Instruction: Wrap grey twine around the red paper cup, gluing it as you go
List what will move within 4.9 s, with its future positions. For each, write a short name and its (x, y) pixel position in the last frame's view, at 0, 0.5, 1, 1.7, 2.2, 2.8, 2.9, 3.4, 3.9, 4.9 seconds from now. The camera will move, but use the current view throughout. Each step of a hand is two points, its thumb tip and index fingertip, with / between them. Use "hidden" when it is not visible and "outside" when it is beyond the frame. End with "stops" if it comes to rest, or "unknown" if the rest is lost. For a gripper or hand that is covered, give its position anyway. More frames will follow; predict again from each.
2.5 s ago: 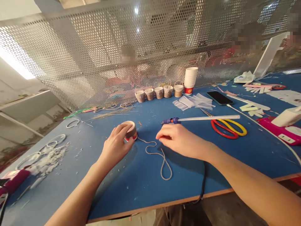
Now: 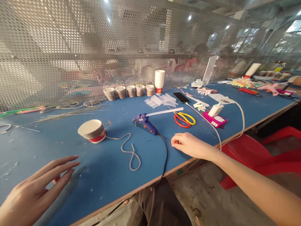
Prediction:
right hand: (173, 142)/(176, 148) (176, 143)/(174, 147) (175, 144)/(179, 149) (150, 149)/(163, 155) (1, 164)/(7, 174) outside outside outside outside unknown

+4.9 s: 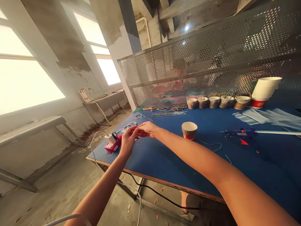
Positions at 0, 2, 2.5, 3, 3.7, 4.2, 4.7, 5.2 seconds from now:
red paper cup partly wrapped in twine: (190, 131) (190, 131) (190, 131) (191, 127) (192, 128) (202, 130) stops
blue hot glue gun: (245, 136) (245, 136) (245, 136) (245, 136) (233, 127) (237, 138) (237, 139) (231, 142)
left hand: (138, 128)/(138, 129) (150, 139)/(153, 134) (153, 131)/(153, 129) (188, 131)/(194, 125) (189, 131)/(190, 130) (203, 135)/(201, 135) (203, 130)/(200, 136) (205, 134)/(202, 134)

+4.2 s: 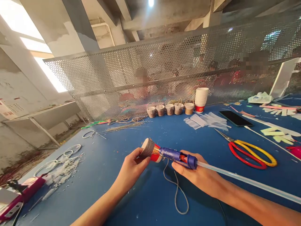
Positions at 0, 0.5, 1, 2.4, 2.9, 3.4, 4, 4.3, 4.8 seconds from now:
blue hot glue gun: (180, 158) (178, 160) (175, 165) (175, 167) (173, 171) (176, 168) (180, 163) (178, 164) (183, 156)
right hand: (175, 162)/(176, 168) (173, 164)/(175, 171) (170, 168)/(176, 176) (171, 171)/(177, 176) (172, 173)/(177, 177) (172, 170)/(178, 176) (174, 166)/(182, 174) (173, 168)/(182, 175) (175, 164)/(188, 176)

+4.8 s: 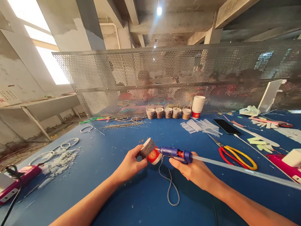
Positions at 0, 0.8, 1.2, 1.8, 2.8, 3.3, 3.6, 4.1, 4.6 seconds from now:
red paper cup partly wrapped in twine: (151, 152) (151, 153) (151, 153) (151, 154) (147, 148) (148, 151) (151, 156) (152, 161) (152, 162)
grey twine: (171, 181) (171, 181) (171, 181) (171, 181) (171, 181) (171, 189) (171, 184) stops
blue hot glue gun: (178, 154) (179, 153) (177, 155) (180, 148) (183, 143) stops
left hand: (148, 158)/(151, 155) (148, 160)/(151, 157) (149, 160)/(154, 154) (149, 161)/(152, 155) (142, 154)/(148, 149) (150, 159)/(151, 157) (152, 163)/(152, 160) (152, 163)/(150, 164) (149, 163)/(145, 164)
right hand: (171, 161)/(181, 172) (172, 159)/(183, 171) (170, 161)/(181, 173) (174, 153)/(182, 164) (190, 155)/(198, 162) (156, 157)/(157, 161) (159, 161)/(158, 163) (160, 158)/(158, 162) (160, 159)/(160, 163)

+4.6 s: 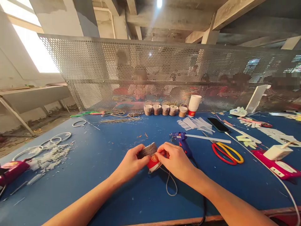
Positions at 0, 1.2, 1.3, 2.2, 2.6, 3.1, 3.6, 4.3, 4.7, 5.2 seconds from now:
red paper cup partly wrapped in twine: (151, 156) (153, 158) (152, 158) (151, 161) (157, 154) (154, 150) (156, 155) stops
left hand: (149, 157)/(145, 159) (150, 150)/(144, 161) (150, 153)/(144, 160) (146, 148)/(143, 159) (152, 152)/(153, 157) (152, 154)/(153, 159) (154, 155)/(155, 157) (154, 159)/(151, 158) stops
right hand: (159, 153)/(160, 157) (159, 153)/(159, 157) (159, 152)/(159, 157) (159, 152)/(158, 156) (161, 151)/(160, 151) (161, 157)/(160, 157) stops

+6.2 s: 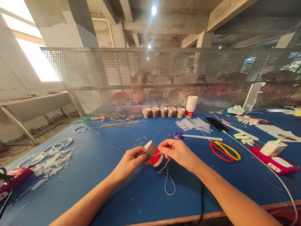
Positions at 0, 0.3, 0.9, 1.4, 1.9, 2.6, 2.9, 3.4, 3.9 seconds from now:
red paper cup partly wrapped in twine: (153, 154) (145, 145) (146, 146) (146, 146) (149, 146) (149, 146) (149, 146) (149, 148) (148, 150)
blue hot glue gun: (177, 136) (177, 136) (176, 138) (172, 152) (169, 156) (168, 159) (169, 158) (172, 154) (172, 155)
left hand: (149, 156)/(149, 160) (146, 152)/(143, 151) (146, 152)/(144, 152) (148, 152)/(145, 152) (150, 152)/(147, 153) (150, 152)/(147, 154) (150, 153)/(149, 153) stops
right hand: (159, 148)/(158, 151) (165, 208)/(155, 202) (174, 145)/(177, 147) (168, 157)/(173, 162) (165, 159)/(169, 165) (164, 163)/(168, 166) (166, 160)/(170, 164) (167, 158)/(173, 164) (168, 157)/(174, 164)

